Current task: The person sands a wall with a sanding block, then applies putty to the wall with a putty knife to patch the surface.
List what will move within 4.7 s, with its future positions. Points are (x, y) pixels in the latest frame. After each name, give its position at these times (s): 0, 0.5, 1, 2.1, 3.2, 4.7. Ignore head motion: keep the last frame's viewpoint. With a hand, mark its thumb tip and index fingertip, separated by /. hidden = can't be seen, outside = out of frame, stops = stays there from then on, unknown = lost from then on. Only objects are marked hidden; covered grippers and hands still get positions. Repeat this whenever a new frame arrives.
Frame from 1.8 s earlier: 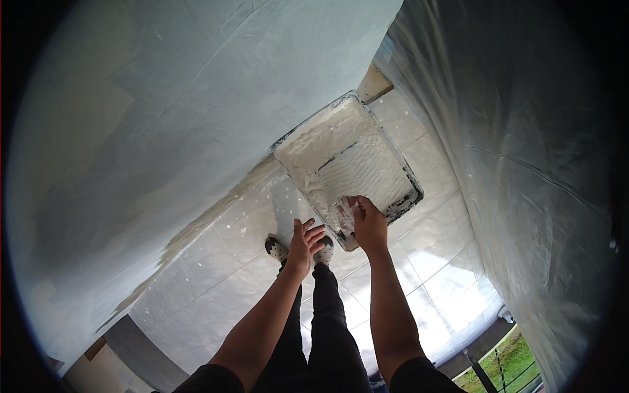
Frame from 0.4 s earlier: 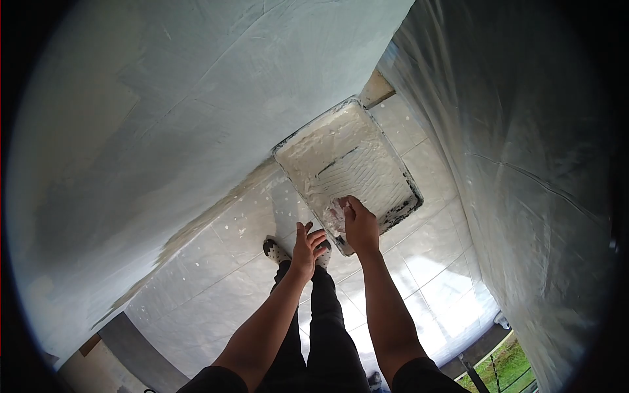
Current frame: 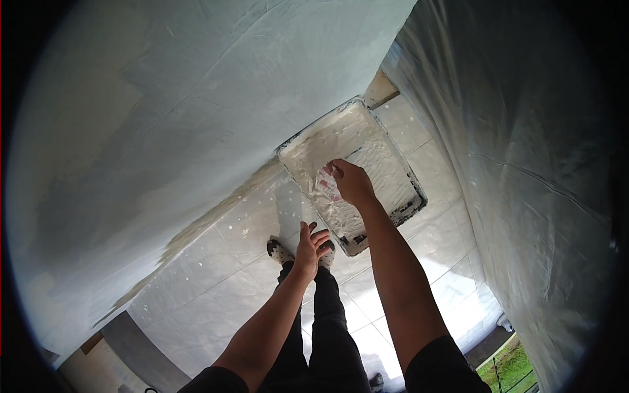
flat red putty scraper: (328, 181) (355, 222) (342, 216) (366, 217) (340, 226) (359, 200)
right hand: (338, 171)/(337, 163) (361, 221)/(360, 211) (349, 216)/(350, 204) (376, 215)/(378, 203) (354, 219)/(355, 208) (362, 198)/(366, 188)

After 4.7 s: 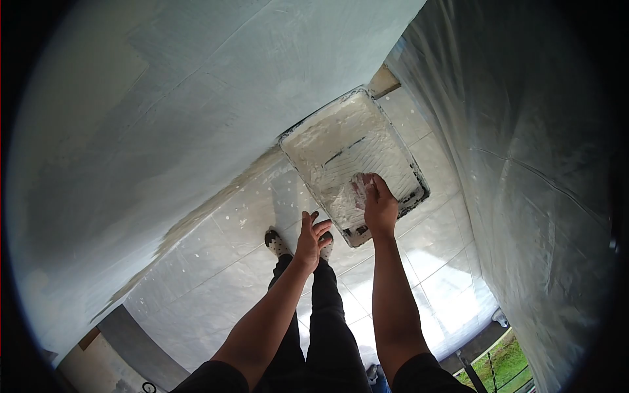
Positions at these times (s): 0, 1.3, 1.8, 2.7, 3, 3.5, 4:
flat red putty scraper: (362, 190) (344, 207) (337, 193) (328, 219) (341, 237) (340, 226) (357, 254)
right hand: (366, 188)/(369, 178) (355, 202)/(355, 190) (348, 184)/(349, 173) (323, 239)/(325, 223) (344, 256)/(347, 241) (340, 242)/(343, 237) (365, 261)/(364, 260)

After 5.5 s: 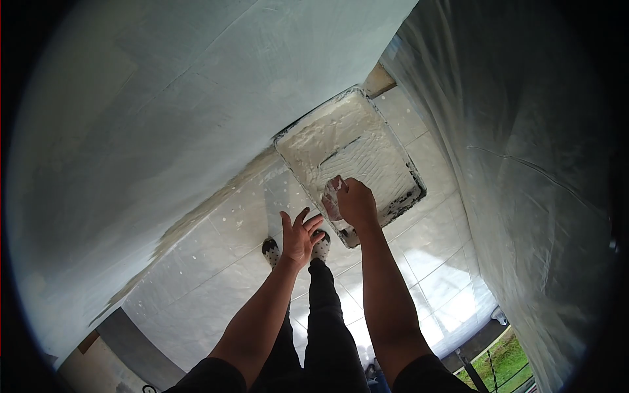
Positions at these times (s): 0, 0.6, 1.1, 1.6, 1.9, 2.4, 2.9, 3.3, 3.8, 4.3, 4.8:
flat red putty scraper: (334, 197) (359, 209) outside hidden hidden hidden hidden hidden hidden hidden hidden
right hand: (343, 187)/(345, 191) (377, 211)/(369, 195) unknown

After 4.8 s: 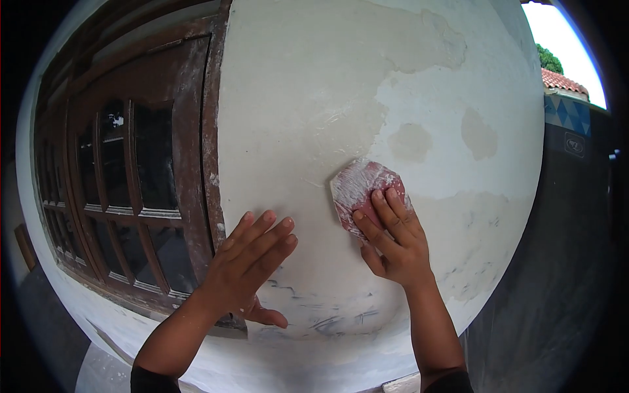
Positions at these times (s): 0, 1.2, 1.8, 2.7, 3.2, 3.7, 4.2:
flat red putty scraper: (368, 196) (357, 188) (363, 204) (361, 211) (360, 202) (354, 190) (351, 192)
left hand: (295, 329)/(291, 238) (292, 322)/(287, 232) (279, 327)/(269, 239) (275, 322)/(264, 239) (273, 320)/(262, 236) (286, 321)/(278, 237) (282, 323)/(276, 243)
right hand: (371, 239)/(358, 215) (369, 229)/(349, 213) (367, 240)/(349, 227) (362, 245)/(347, 231) (360, 240)/(345, 223) (359, 234)/(345, 212) (359, 235)/(344, 215)

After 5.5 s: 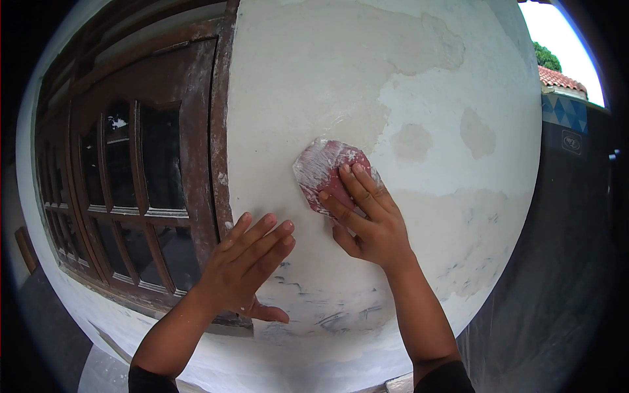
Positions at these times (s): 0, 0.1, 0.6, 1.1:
flat red putty scraper: (333, 175) (335, 184) (347, 193) (363, 199)
right hand: (343, 219)/(325, 200) (344, 226)/(326, 206) (350, 239)/(337, 217) (361, 234)/(351, 214)

